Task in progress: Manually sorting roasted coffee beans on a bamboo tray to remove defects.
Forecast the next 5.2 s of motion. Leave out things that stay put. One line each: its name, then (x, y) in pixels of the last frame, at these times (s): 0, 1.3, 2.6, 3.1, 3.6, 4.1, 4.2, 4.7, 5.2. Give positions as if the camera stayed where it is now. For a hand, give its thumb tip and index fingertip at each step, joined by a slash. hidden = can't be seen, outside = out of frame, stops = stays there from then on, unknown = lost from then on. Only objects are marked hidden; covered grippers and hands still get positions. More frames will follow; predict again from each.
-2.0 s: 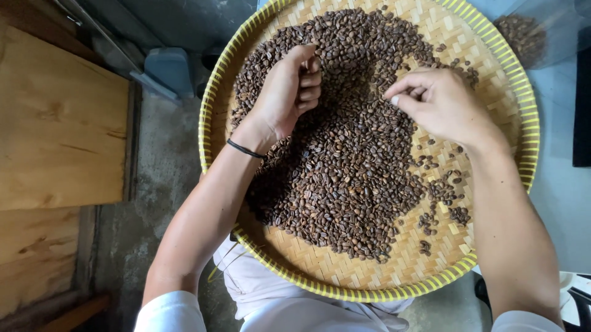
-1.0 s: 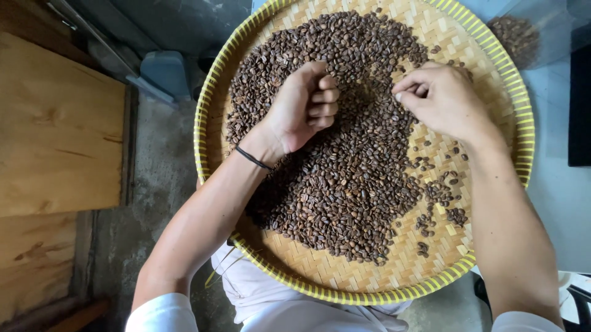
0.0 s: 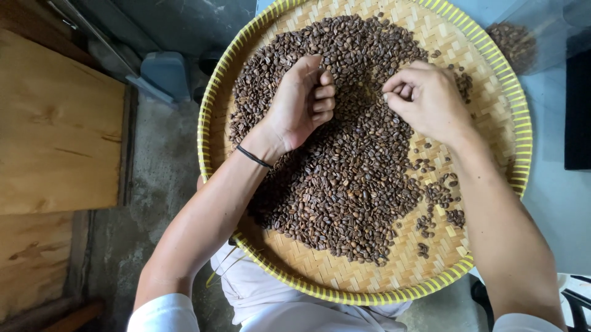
handful of defective coffee beans: hidden (351, 104) hidden hidden hidden (346, 119) (341, 113) hidden hidden
left hand: (316, 60)/(318, 81) (316, 51)/(376, 80) (316, 59)/(308, 83) (281, 88)/(285, 79) (319, 78)/(334, 92) (342, 64)/(374, 103) (343, 67)/(368, 99) (311, 90)/(307, 90) (314, 112)/(306, 106)
right hand: (393, 97)/(387, 93) (373, 97)/(364, 82) (407, 84)/(396, 73) (385, 97)/(382, 93) (385, 88)/(384, 85) (369, 108)/(371, 99) (362, 103)/(361, 88) (358, 92)/(349, 91) (359, 100)/(354, 96)

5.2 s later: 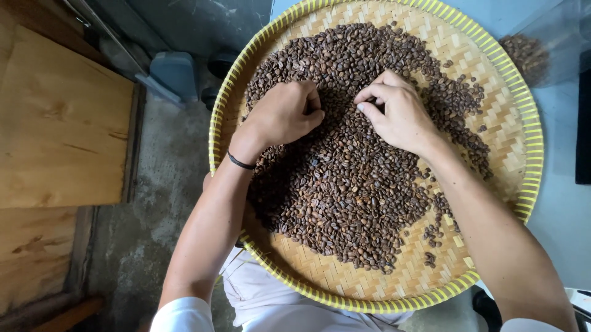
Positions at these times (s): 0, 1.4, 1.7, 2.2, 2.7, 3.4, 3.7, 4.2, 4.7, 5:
left hand: (321, 118)/(313, 112) (327, 80)/(334, 69) (323, 80)/(329, 77) (292, 46)/(302, 61) (300, 60)/(314, 55) (301, 59)/(307, 72) (306, 64)/(310, 79) (312, 64)/(319, 85) (316, 67)/(323, 88) (320, 70)/(331, 89)
right hand: (366, 106)/(360, 103) (375, 102)/(368, 95) (376, 100)/(368, 94) (417, 84)/(408, 74) (393, 150)/(371, 143) (396, 109)/(383, 102) (391, 125)/(379, 122) (382, 120)/(377, 118) (367, 132)/(359, 126) (370, 126)/(365, 125)

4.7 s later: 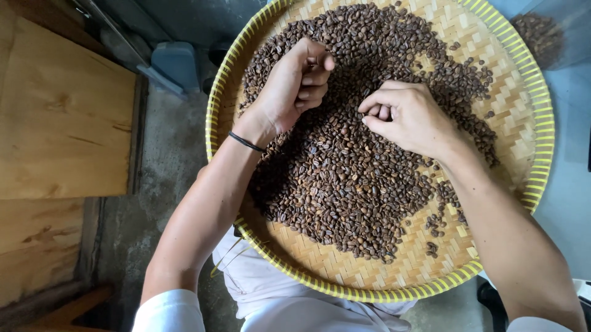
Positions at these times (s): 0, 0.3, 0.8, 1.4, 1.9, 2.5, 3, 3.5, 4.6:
left hand: (318, 49)/(326, 72) (323, 53)/(334, 73) (346, 57)/(385, 96) (349, 62)/(383, 87) (308, 38)/(291, 69) (343, 77)/(337, 87) (340, 144)/(353, 137) (345, 137)/(350, 133) (346, 70)/(339, 87)
right hand: (372, 119)/(363, 113) (375, 114)/(369, 112) (372, 103)/(365, 87) (409, 84)/(397, 66) (403, 141)/(397, 139) (403, 125)/(401, 122) (394, 134)/(387, 132) (382, 151)/(379, 150) (399, 76)/(386, 61)

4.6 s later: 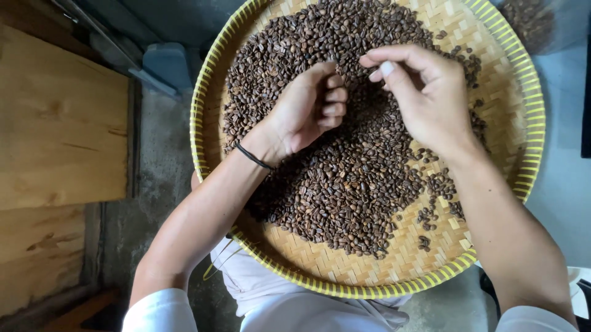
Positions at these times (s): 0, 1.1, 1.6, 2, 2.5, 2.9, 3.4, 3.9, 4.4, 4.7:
pile of roasted coffee beans: (349, 134) (349, 134) (349, 134) (349, 134) (349, 134) (349, 134) (349, 134) (340, 96) (335, 103) (330, 106)
left hand: (331, 65)/(325, 83) (389, 41)/(421, 24) (388, 77)/(409, 16) (363, 66)/(373, 39) (329, 122)/(336, 80) (327, 126)/(335, 88) (319, 138)/(325, 115) (318, 167)/(328, 132) (317, 169)/(316, 117) (319, 175)/(319, 141)
right hand: (385, 70)/(370, 55) (409, 55)/(391, 57) (408, 45)/(390, 45) (384, 57)/(395, 82) outside outside (479, 30)/(452, 28) (375, 200)/(344, 193) (347, 147)/(328, 106) (373, 102)/(368, 63)

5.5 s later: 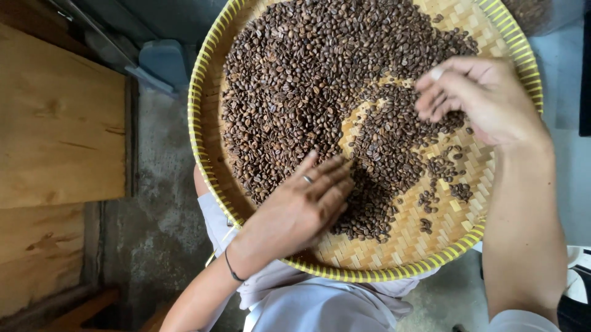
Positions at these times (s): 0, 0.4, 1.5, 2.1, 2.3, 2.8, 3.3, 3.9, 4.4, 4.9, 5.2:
pile of roasted coffee beans: (334, 109) (336, 111) (336, 114) (339, 118) (338, 112) (341, 117) (339, 122) (338, 121) (343, 124) stops
left hand: (346, 207)/(351, 179) (373, 245)/(396, 220) (370, 227)/(375, 188) (343, 155)/(341, 96) (371, 185)/(378, 131) (357, 200)/(374, 163) (311, 82)/(317, 63) (314, 78)/(324, 42) (321, 94)/(325, 91) (326, 101)/(336, 93) (326, 105)/(334, 96)
right hand: (435, 84)/(420, 85) (363, 135)/(338, 112) (377, 135)/(372, 129) (399, 93)/(393, 88) (399, 95)/(392, 90) (395, 104)/(383, 96) (390, 141)/(381, 130) (375, 124)/(369, 120) (379, 113)/(370, 105) (381, 116)/(374, 111) (373, 126)/(368, 122)

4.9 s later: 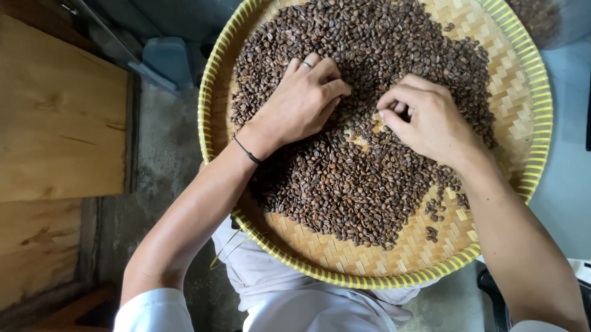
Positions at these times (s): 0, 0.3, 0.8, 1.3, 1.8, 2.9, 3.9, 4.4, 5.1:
left hand: (336, 97)/(345, 89) (336, 101)/(344, 92) (342, 108)/(353, 101) (364, 137)/(377, 128) (360, 78)/(367, 81) (351, 105)/(354, 106) (297, 65)/(304, 61) (304, 42)/(319, 54) (350, 71)/(370, 98)
right hand: (388, 114)/(382, 109) (380, 124)/(375, 120) (389, 117)/(386, 118) (403, 113)/(402, 103) (397, 97)/(388, 87) (440, 140)/(430, 133) (351, 130)/(345, 125) (354, 131)/(350, 128) (357, 112)/(352, 106)

